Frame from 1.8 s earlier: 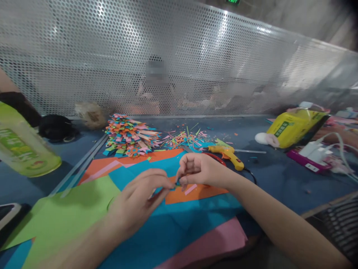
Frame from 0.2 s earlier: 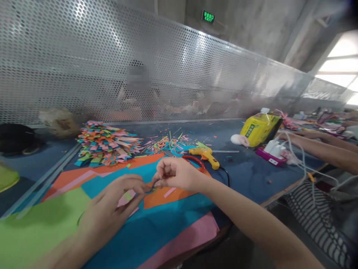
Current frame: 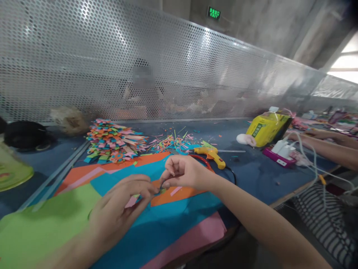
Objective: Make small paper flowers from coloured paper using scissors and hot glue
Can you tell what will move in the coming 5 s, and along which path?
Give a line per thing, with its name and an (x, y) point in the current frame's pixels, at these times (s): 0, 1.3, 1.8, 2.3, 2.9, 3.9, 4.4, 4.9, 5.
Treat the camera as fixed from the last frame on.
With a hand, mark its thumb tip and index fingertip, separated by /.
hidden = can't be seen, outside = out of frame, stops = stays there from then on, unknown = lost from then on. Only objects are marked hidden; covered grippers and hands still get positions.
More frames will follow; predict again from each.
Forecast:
small green and pink paper flower: (154, 194) hidden hidden (160, 185) (162, 194) (157, 207) stops
tiny blue paper petal: (161, 189) (163, 212) (166, 183) (167, 167) (169, 166) (163, 174) (158, 182) (150, 174) (149, 173)
right hand: (164, 188)/(174, 173) (170, 207)/(177, 181) (168, 201)/(173, 181) (167, 166)/(174, 161) (167, 167)/(174, 162) (166, 176)/(164, 168) (161, 184)/(157, 178) (203, 154)/(214, 156) (201, 156)/(212, 157)

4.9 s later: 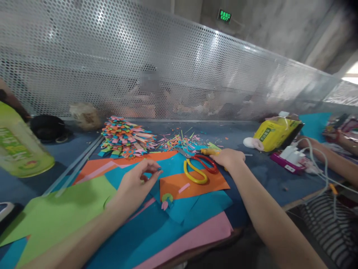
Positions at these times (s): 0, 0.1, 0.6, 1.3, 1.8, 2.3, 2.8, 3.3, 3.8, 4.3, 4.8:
yellow hot glue gun: (213, 152) (212, 152) (209, 131) (184, 144) stops
tiny blue paper petal: (161, 170) (160, 168) (157, 164) (155, 163) (154, 164) stops
left hand: (162, 172)/(159, 170) (162, 172)/(159, 166) (158, 166)/(158, 165) (153, 163)/(154, 164) (152, 162)/(152, 167) stops
right hand: (210, 154)/(221, 157) (208, 156)/(219, 158) (208, 138)/(211, 141) (189, 153)/(193, 147) stops

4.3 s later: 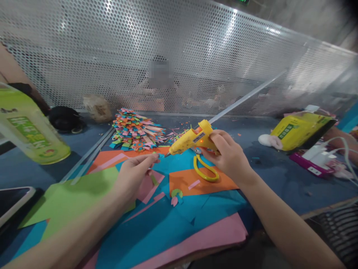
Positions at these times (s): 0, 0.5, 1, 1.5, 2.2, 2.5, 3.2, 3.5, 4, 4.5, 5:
yellow hot glue gun: (196, 137) (195, 137) (196, 136) (226, 145) (235, 150) stops
small green and pink paper flower: (177, 196) (177, 196) (177, 196) (177, 196) (177, 196) (177, 196) (177, 196) (176, 188) (176, 174) (182, 178) (184, 177)
tiny blue paper petal: (161, 156) (162, 157) (162, 155) (165, 155) (181, 175) (181, 176) (193, 152) (194, 153) (193, 152) (190, 162) (187, 165)
left hand: (159, 155)/(159, 160) (160, 155)/(159, 161) (160, 155)/(160, 159) (165, 156)/(164, 157) (178, 177)/(177, 179) (179, 178)/(177, 180) (184, 210)/(185, 178) (173, 192)/(184, 178) (176, 175)/(168, 159) (180, 180)/(165, 150) (183, 180)/(170, 154)
right hand: (202, 147)/(205, 141) (203, 147)/(204, 141) (203, 146)/(206, 140) (228, 143)/(233, 144) (184, 174)/(186, 177) (184, 177)/(185, 180) (195, 153)/(195, 158) (195, 154)/(195, 159) (195, 152)/(195, 158) (192, 162)/(192, 168) (188, 165)/(189, 171)

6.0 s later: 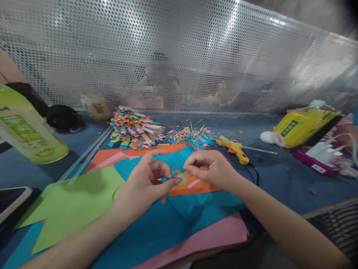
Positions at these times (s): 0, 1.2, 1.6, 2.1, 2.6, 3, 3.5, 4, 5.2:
left hand: (181, 181)/(170, 158) (182, 179)/(170, 150) (183, 180)/(170, 153) (183, 178)/(169, 152) (181, 181)/(170, 149) (182, 181)/(172, 150) (182, 179)/(166, 143) (183, 179)/(167, 145) (168, 186)/(177, 185)
right hand: (185, 168)/(186, 173) (186, 168)/(186, 173) (186, 168)/(186, 174) (189, 169)/(185, 176) (187, 171)/(185, 172) (186, 174)/(186, 176) (186, 166)/(188, 169) (186, 166)/(189, 169) (190, 188)/(189, 180)

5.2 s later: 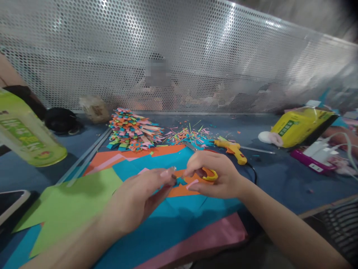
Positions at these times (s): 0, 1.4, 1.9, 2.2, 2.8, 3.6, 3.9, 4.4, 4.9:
left hand: (166, 188)/(175, 186) (177, 177)/(161, 144) (181, 179)/(164, 147) (180, 179)/(158, 143) (179, 179)/(157, 142) (180, 178)/(162, 146) (171, 179)/(161, 145) (171, 181)/(164, 151) (174, 178)/(159, 143)
right hand: (188, 189)/(187, 181) (184, 178)/(183, 175) (183, 171)/(182, 174) (183, 168)/(183, 173) (183, 171)/(184, 175) (181, 170)/(181, 176) (183, 166)/(183, 172) (186, 174)/(181, 175) (185, 175)/(181, 178)

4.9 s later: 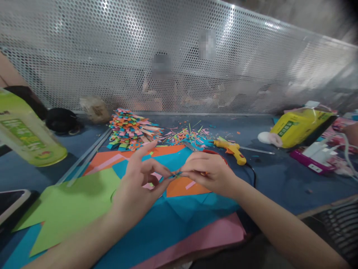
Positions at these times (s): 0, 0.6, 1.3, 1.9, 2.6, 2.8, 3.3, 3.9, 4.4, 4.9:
left hand: (173, 178)/(158, 144) (177, 178)/(160, 144) (178, 176)/(163, 147) (177, 175)/(165, 152) (178, 172)/(162, 149) (179, 173)/(163, 150) (163, 177)/(170, 170) (164, 204)/(180, 216) (164, 193)/(180, 200) (164, 194)/(180, 196)
right hand: (184, 175)/(180, 178) (183, 169)/(182, 173) (182, 170)/(180, 174) (183, 164)/(180, 171) (182, 165)/(181, 174) (180, 167)/(181, 174) (184, 164)/(179, 171) (178, 175)/(183, 181) (180, 168)/(187, 179) (179, 178)/(187, 179)

